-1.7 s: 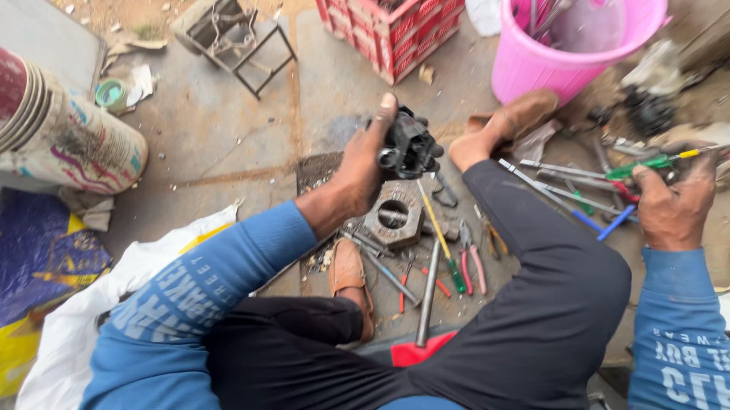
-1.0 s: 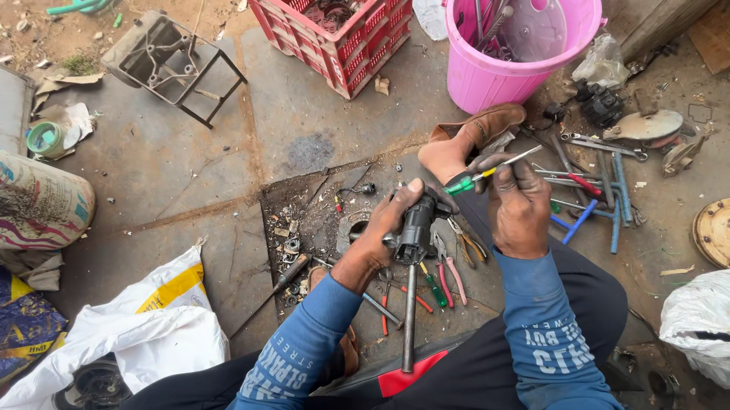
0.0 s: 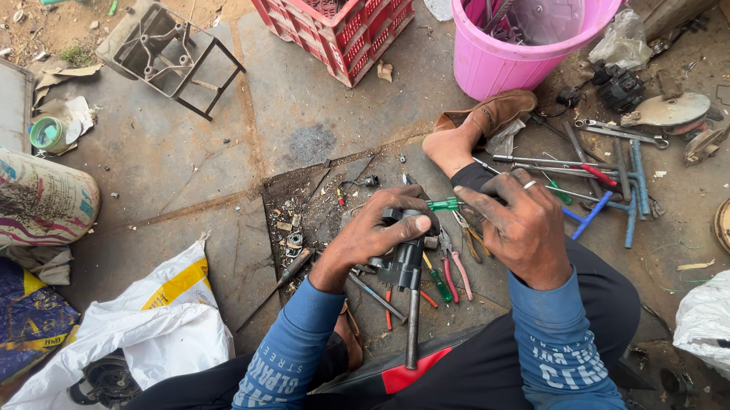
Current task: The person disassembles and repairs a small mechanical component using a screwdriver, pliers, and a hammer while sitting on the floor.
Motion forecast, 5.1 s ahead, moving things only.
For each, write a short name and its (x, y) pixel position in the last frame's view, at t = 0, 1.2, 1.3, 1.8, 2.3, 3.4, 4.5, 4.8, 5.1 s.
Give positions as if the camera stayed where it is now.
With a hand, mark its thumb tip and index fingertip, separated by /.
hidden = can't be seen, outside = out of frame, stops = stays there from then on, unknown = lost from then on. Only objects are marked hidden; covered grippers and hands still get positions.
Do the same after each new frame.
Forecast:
black plastic component housing: (404, 245) (398, 242) (400, 243) (407, 230) (395, 197) (384, 173) (403, 183) (398, 194) (389, 230)
green-handled screwdriver with short yellow collar: (459, 203) (469, 202) (465, 199) (463, 178) (490, 159) (421, 205) (453, 239) (453, 250) (447, 274)
left hand: (421, 226)/(422, 209) (407, 205)/(421, 205) (413, 213)/(430, 229) (406, 194)/(436, 209) (369, 163)/(415, 171) (352, 142)/(382, 147) (371, 143)/(398, 148) (362, 152)/(394, 154) (352, 190)/(377, 183)
right hand: (488, 210)/(458, 186) (486, 192)/(493, 180) (503, 183)/(501, 184) (495, 173)/(477, 153) (489, 166)/(484, 156) (426, 236)/(423, 207) (449, 243)/(453, 229) (461, 255)/(462, 244) (459, 286)/(451, 273)

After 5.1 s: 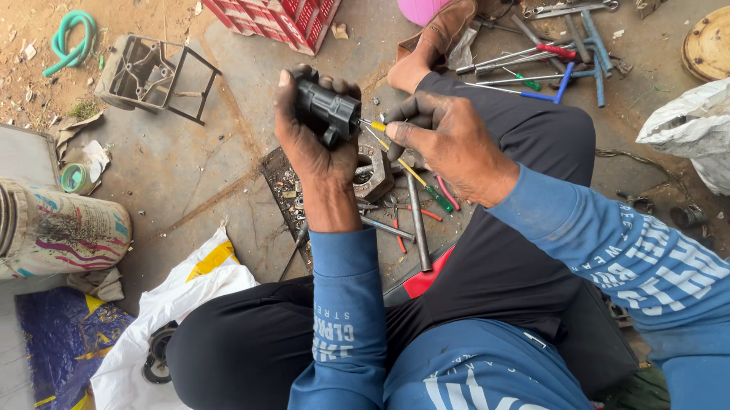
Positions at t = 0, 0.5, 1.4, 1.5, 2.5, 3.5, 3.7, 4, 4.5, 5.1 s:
black plastic component housing: (326, 109) (309, 144) (309, 150) (308, 148) (309, 159) stops
green-handled screwdriver with short yellow collar: (383, 128) (373, 161) (373, 163) (373, 160) (350, 167) (352, 168) (359, 169) (350, 168) (347, 163) (362, 164)
left hand: (279, 77)/(302, 72) (294, 110)/(287, 102) (283, 119)/(292, 113) (282, 118)/(294, 118) (273, 141)/(282, 134) (269, 143)/(288, 140) (269, 145)/(292, 130) (265, 145)/(283, 125) (265, 142)/(286, 133) (267, 143)/(283, 137)
right hand: (395, 132)/(390, 129) (377, 160)/(362, 157) (373, 167)/(381, 160) (373, 170)/(375, 158) (367, 188)/(368, 152) (374, 177)/(365, 156) (368, 181)/(354, 160) (365, 186)/(365, 159) (369, 169)/(360, 147) (367, 168)/(356, 150)

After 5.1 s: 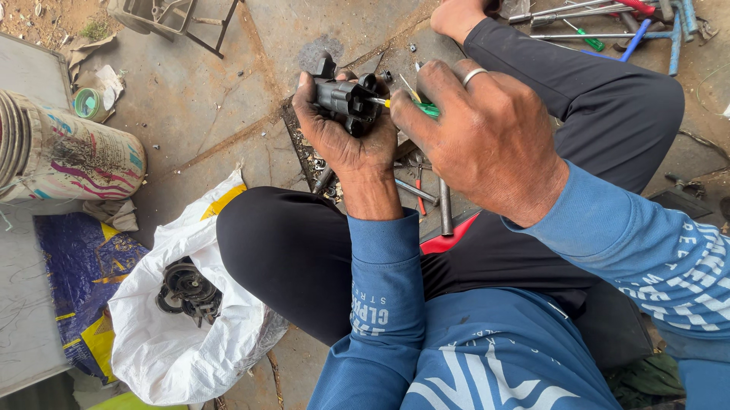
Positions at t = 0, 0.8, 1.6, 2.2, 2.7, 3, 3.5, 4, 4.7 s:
black plastic component housing: (347, 99) (346, 82) (339, 92) (341, 92) (341, 91) (338, 91) (335, 95) (357, 94) (384, 98)
green-handled screwdriver with short yellow collar: (412, 107) (403, 97) (391, 155) (383, 147) (382, 148) (380, 148) (378, 148) (401, 147) (432, 158)
left hand: (300, 80)/(317, 75) (298, 79)/(328, 61) (297, 84)/(319, 56) (290, 87)/(318, 53) (283, 88)/(318, 52) (281, 89)/(320, 53) (278, 104)/(322, 62) (301, 89)/(340, 58) (350, 64)/(355, 51)
right hand: (416, 113)/(407, 90) (412, 106)/(399, 87) (411, 185)/(401, 148) (396, 174)/(390, 146) (395, 168)/(391, 144) (392, 176)/(393, 144) (388, 174)/(391, 144) (413, 157)/(401, 159) (443, 151)/(422, 146)

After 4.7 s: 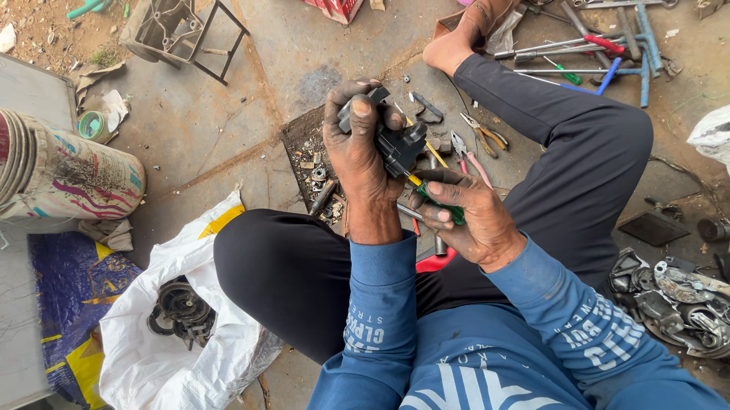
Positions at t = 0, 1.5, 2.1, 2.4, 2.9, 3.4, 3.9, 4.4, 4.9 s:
black plastic component housing: (388, 134) (388, 146) (388, 150) (394, 150) (381, 146) (370, 135) (350, 138) (349, 136) (356, 120)
green-handled screwdriver with short yellow collar: (427, 190) (420, 194) (423, 207) (416, 201) (416, 203) (409, 190) (406, 186) (391, 177) (414, 157)
left hand: (360, 104)/(364, 92) (363, 108)/(376, 110) (365, 109)/(379, 113) (370, 108)/(383, 115) (352, 105)/(365, 113) (340, 101)/(355, 104) (306, 104)/(324, 106) (299, 108)/(323, 106) (321, 113)/(330, 85)
right hand: (437, 184)/(417, 179) (408, 202)/(414, 188) (433, 191)/(412, 198) (423, 198)/(407, 196) (406, 207)/(413, 185) (412, 194)/(403, 189) (396, 198)/(406, 174) (399, 181)/(393, 170) (409, 162)/(414, 145)

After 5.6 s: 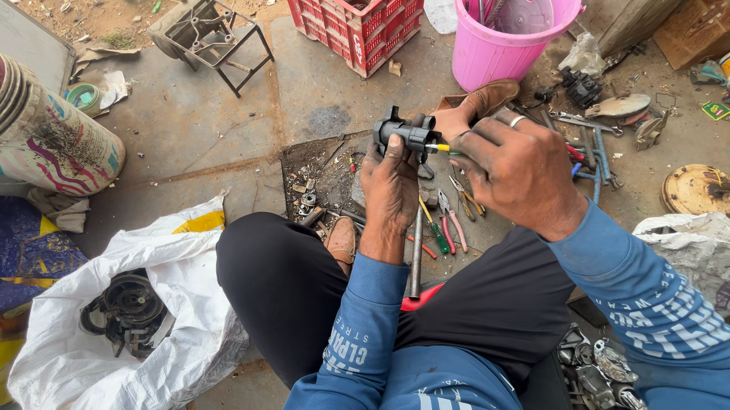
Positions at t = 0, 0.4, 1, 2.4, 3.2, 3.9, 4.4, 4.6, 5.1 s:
black plastic component housing: (404, 136) (398, 128) (382, 141) (408, 142) (419, 141) (416, 133) (400, 131) (403, 133) (423, 140)
green-handled screwdriver with short yellow collar: (445, 147) (418, 142) (421, 181) (443, 190) (460, 184) (467, 178) (474, 178) (474, 177) (473, 168)
left hand: (394, 136)/(398, 124) (378, 139)/(393, 125) (362, 157)/(370, 119) (398, 157)/(386, 110) (416, 151)/(396, 109) (414, 146)/(390, 104) (402, 140)/(374, 105) (409, 138)/(377, 104) (408, 138)/(404, 121)
right hand: (457, 162)/(461, 148) (449, 151)/(452, 142) (435, 197)/(434, 169) (452, 200)/(446, 205) (470, 188)/(454, 190) (458, 187)/(467, 173) (468, 184)/(478, 175) (475, 180)/(477, 176) (448, 185)/(457, 168)

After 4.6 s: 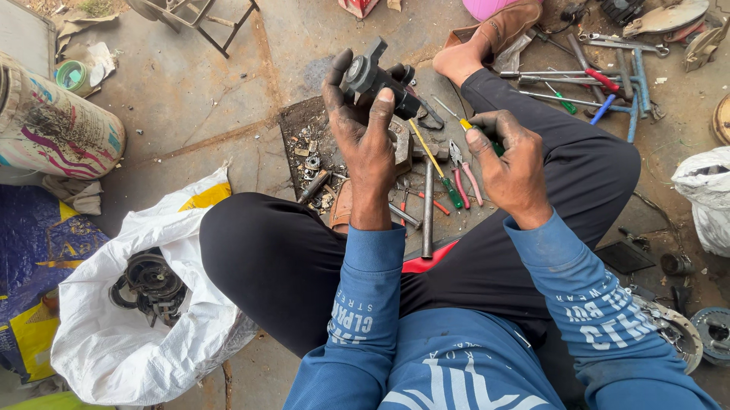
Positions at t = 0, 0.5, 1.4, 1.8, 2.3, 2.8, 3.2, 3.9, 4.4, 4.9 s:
black plastic component housing: (381, 84) (407, 90) (405, 82) (400, 89) (415, 92) (406, 89) (341, 102) (340, 96) (373, 102) (404, 111)
green-handled screwdriver with short yellow collar: (469, 128) (465, 118) (483, 114) (510, 116) (512, 124) (513, 125) (476, 204) (439, 82) (450, 133) (432, 144)
small dark plunger shaft: hidden (437, 122) (449, 118) (452, 116) (458, 116) (472, 128) (474, 222) hidden hidden hidden
left hand: (388, 90)/(348, 52) (388, 90)/(384, 69) (421, 95)/(387, 60) (385, 92)/(381, 77) (382, 82)/(400, 81) (369, 79)/(386, 79) (309, 105)/(322, 100) (301, 107)/(319, 95) (334, 91)/(367, 80) (370, 95)/(404, 86)
right hand: (469, 131)/(472, 126) (436, 141)/(447, 120) (453, 123)/(466, 119) (471, 126)/(481, 121) (476, 125)/(483, 130) (481, 134)/(484, 134) (478, 215)/(486, 206) (421, 101)/(423, 75) (423, 147)/(427, 139) (386, 165)/(417, 92)

